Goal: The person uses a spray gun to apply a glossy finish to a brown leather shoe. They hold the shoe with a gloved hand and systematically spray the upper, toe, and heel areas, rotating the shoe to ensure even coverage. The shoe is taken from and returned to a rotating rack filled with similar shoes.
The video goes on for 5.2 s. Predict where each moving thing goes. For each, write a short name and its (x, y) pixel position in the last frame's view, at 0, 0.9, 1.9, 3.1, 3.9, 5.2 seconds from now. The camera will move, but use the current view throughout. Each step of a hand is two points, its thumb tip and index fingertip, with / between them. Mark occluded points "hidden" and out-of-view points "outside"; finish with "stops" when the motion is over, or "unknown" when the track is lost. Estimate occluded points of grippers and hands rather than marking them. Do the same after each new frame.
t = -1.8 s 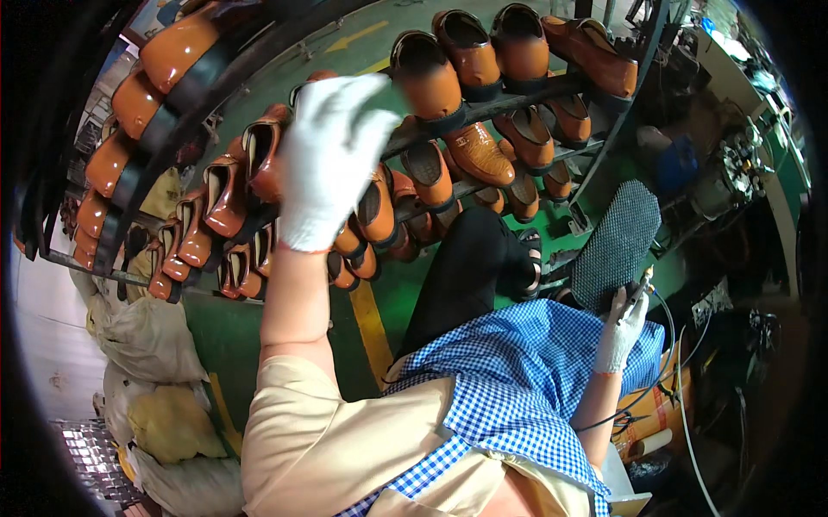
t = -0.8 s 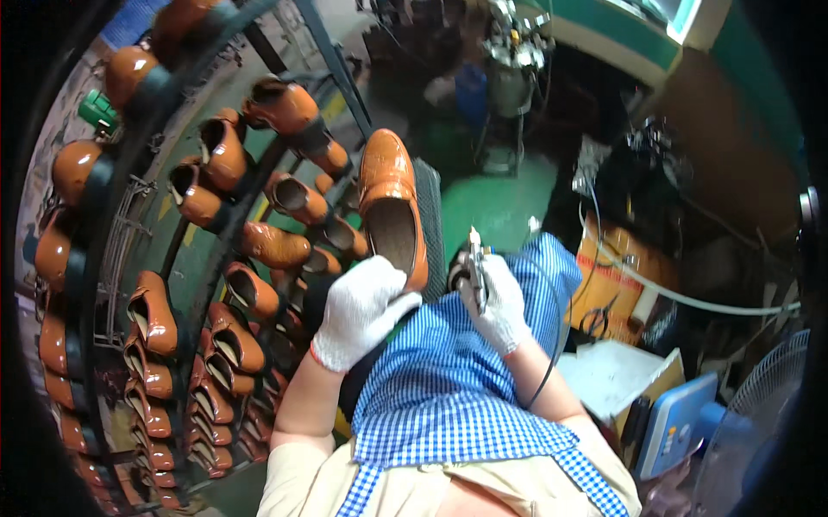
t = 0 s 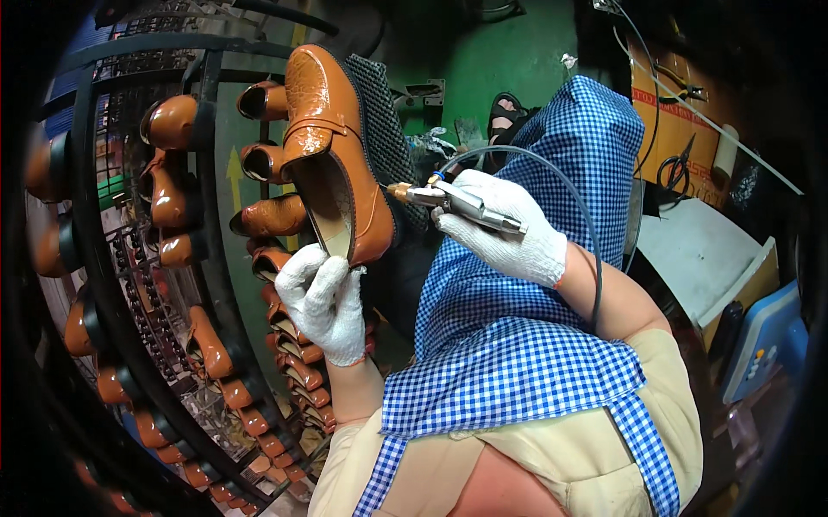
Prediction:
metal spray gun with hose: (459, 204) (523, 226) (478, 149) (512, 254) (574, 220) (458, 188)
brown leather loafer: (334, 153) (368, 160) (376, 148) (361, 181) (379, 138) (332, 148)
black mesh turntable pad: (386, 136) (389, 130) (422, 106) (379, 103) hidden (389, 147)
left hand: (358, 269)/(339, 260) (396, 211)/(389, 191) (371, 51)/(334, 63) (379, 291)/(401, 261) (460, 173)/(455, 104) (312, 64)/(278, 80)
right hand: (440, 227)/(443, 212) (496, 244)/(504, 232) (452, 166)/(455, 150) (493, 271)/(504, 263) (544, 228)/(556, 224) (435, 201)/(437, 181)

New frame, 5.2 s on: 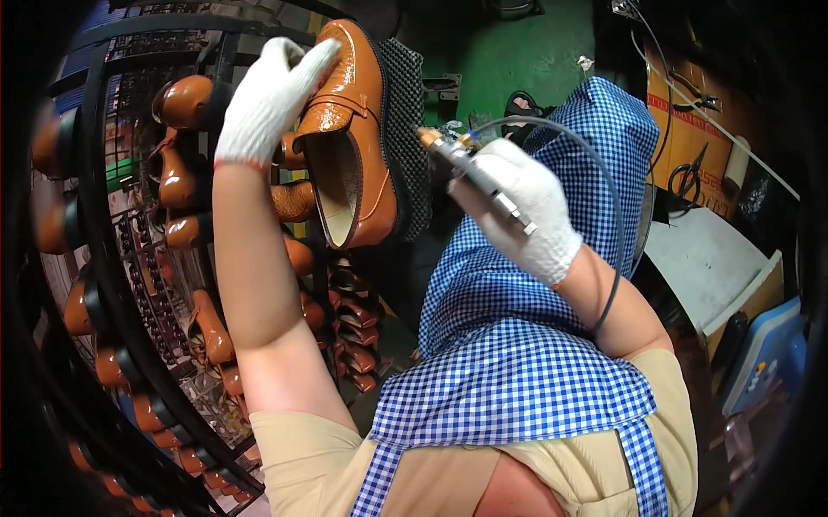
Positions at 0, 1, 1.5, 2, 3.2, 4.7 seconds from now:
metal spray gun with hose: (476, 178) (449, 188) (491, 131) (477, 137) hidden (509, 201)
brown leather loafer: (349, 132) (341, 137) (341, 150) (222, 280) (195, 279) (195, 279)
brown leather loafer: (184, 231) (184, 231) (184, 231) (184, 231) (191, 266) (360, 129)
left hand: (334, 47)/(298, 62) (365, 261)/(343, 235) (360, 269)/(341, 251) (274, 333)/(272, 355) (206, 286)/(202, 283) (375, 250)/(361, 239)
right hand: (452, 189)/(455, 170) (423, 207)/(432, 195) (462, 156)/(475, 130) (458, 154)/(469, 139) outside (486, 220)/(487, 210)

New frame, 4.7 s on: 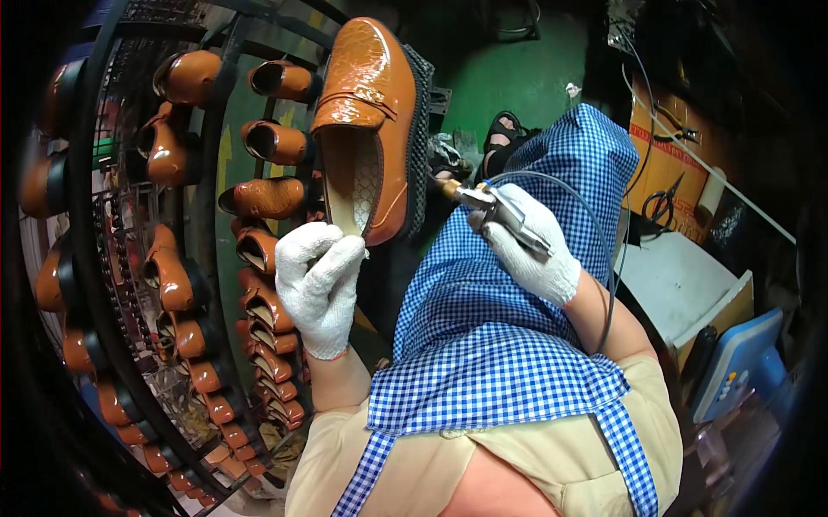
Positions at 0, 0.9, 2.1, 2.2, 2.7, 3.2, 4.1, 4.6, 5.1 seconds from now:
metal spray gun with hose: (498, 215) (480, 237) (522, 169) (514, 160) (456, 189) (481, 241) (566, 235) (548, 143) (498, 124)
brown leather loafer: (365, 129) (365, 133) (446, 101) (437, 94) (364, 147) (363, 165) (408, 139) (431, 99) (386, 126)
black mesh turntable pad: (419, 136) (419, 136) (466, 122) (458, 115) (424, 114) (408, 126) (363, 100) (408, 107) (446, 116)
left hand: (364, 252)/(356, 239) (352, 264)/(365, 244) (439, 84)/(449, 57) (429, 69)/(430, 43) (313, 144)/(295, 106) (355, 282)/(354, 247) (472, 195)/(496, 131) (481, 97)/(457, 59) (442, 33)/(381, 21)
right hand: (475, 231)/(475, 222) (457, 253)/(462, 240) (492, 177)/(499, 169) (484, 168)/(491, 161) (432, 200)/(436, 187) (465, 256)/(474, 249) (541, 244)/(552, 235) (527, 147)/(529, 139) (471, 129)/(474, 122)

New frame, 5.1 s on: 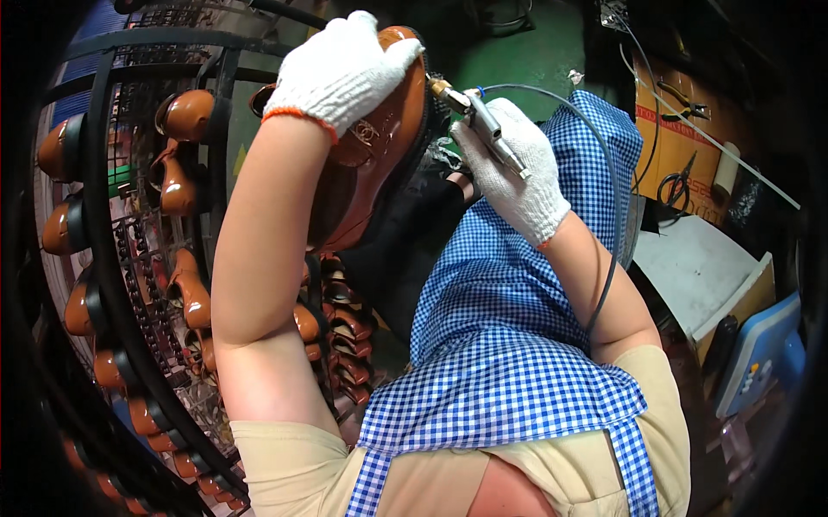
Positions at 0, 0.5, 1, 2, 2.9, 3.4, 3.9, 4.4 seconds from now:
metal spray gun with hose: (481, 125) (460, 172) (449, 228) (458, 166) (471, 159) (473, 156) (490, 169) (464, 229)
brown leather loafer: (373, 142) (362, 145) (358, 141) (302, 216) (184, 245) stops
brown leather loafer: (177, 182) (177, 182) (177, 182) (177, 182) (177, 182) (192, 209) (347, 165) (347, 175)
black mesh turntable pad: (433, 123) (411, 144) (405, 136) (405, 136) (405, 136) (405, 136) (405, 136) (394, 139)
left hand: (412, 42)/(355, 39) (385, 57)/(323, 38) (349, 34)/(294, 44) (363, 310)/(342, 294) (177, 217)/(155, 214) (222, 217)/(202, 218) (406, 267)/(387, 249) (375, 293)/(359, 285)
right hand: (454, 135)/(457, 127) (436, 182)/(444, 172) (432, 240)/(436, 226) (435, 184)/(449, 166) (451, 178)/(461, 166) (452, 178)/(455, 162) (482, 191)/(480, 167) (449, 249)/(455, 237)

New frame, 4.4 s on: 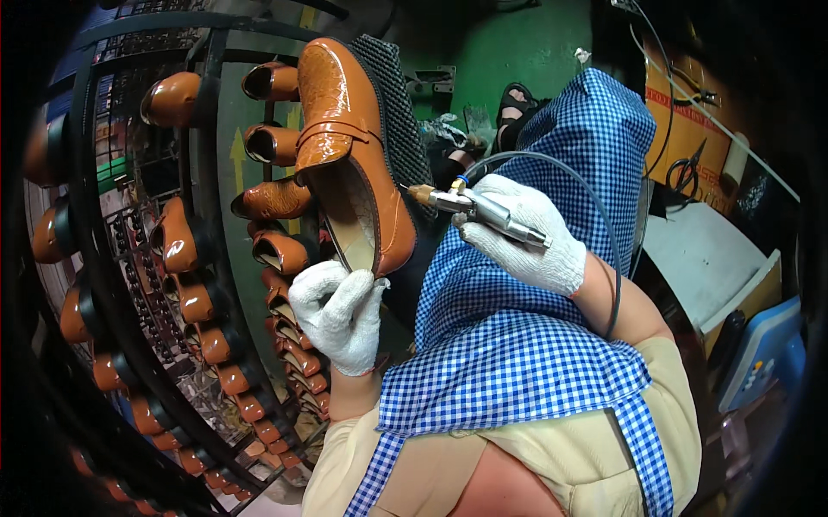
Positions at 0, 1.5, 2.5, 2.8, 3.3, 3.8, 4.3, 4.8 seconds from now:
metal spray gun with hose: (476, 212) (558, 188) (478, 185) (493, 221) (532, 252) (547, 174) (472, 124) (445, 194)
brown leather loafer: (349, 155) (432, 106) (360, 132) (364, 137) (368, 140) (378, 116) (352, 139) (344, 153)
black mesh turntable pad: (399, 116) hidden (424, 88) (415, 94) (383, 79) (400, 101) (415, 120) (401, 121)
left hand: (382, 281)/(364, 274) (450, 117)/(439, 105) (308, 216)/(304, 194) (353, 264)/(340, 237) (411, 241)/(425, 213) (453, 125)/(434, 98) (396, 30)/(349, 38) (353, 28)/(311, 51)
right hand: (460, 234)/(466, 220) (528, 196)/(536, 192) (456, 200)/(464, 188) (470, 237)/(477, 224) (514, 268)/(521, 255) (521, 184)/(530, 171) (445, 136)/(455, 125) (430, 205)/(436, 192)

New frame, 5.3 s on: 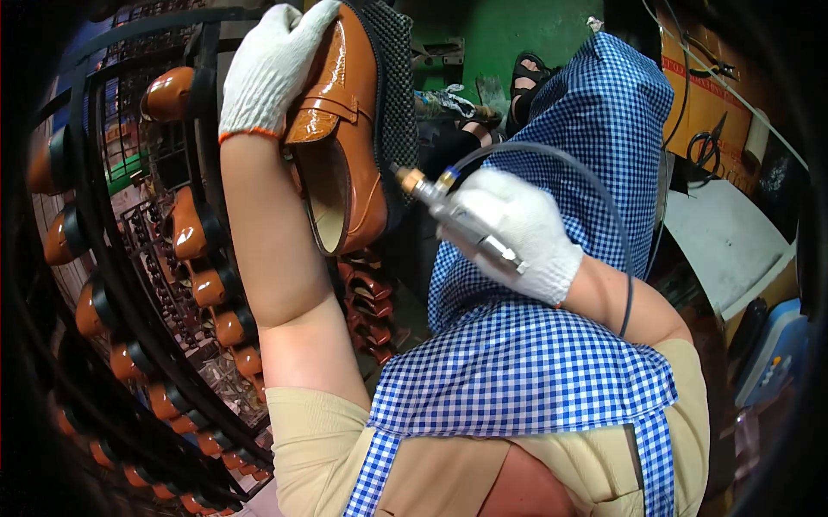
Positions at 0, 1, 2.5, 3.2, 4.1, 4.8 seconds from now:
metal spray gun with hose: (459, 220) (462, 108) (508, 127) (484, 177) (552, 159) (460, 130)
brown leather loafer: (336, 129) (218, 237) (169, 172) stops
brown leather loafer: (173, 94) (173, 94) (330, 119) (334, 122) (401, 78) (346, 119)
black mesh turntable pad: (395, 97) (395, 97) (395, 97) (392, 84) (466, 83) (415, 57)
left hand: (317, 27)/(303, 27) (297, 325)/(256, 298) (400, 235)/(377, 209) (359, 250)/(355, 237) (416, 108)/(389, 86) (294, 54)/(285, 62)
right hand: (451, 224)/(458, 210) (440, 130)/(459, 119) (492, 156)/(491, 135) (462, 200)/(470, 186) (515, 171)/(524, 162) (433, 151)/(436, 129)

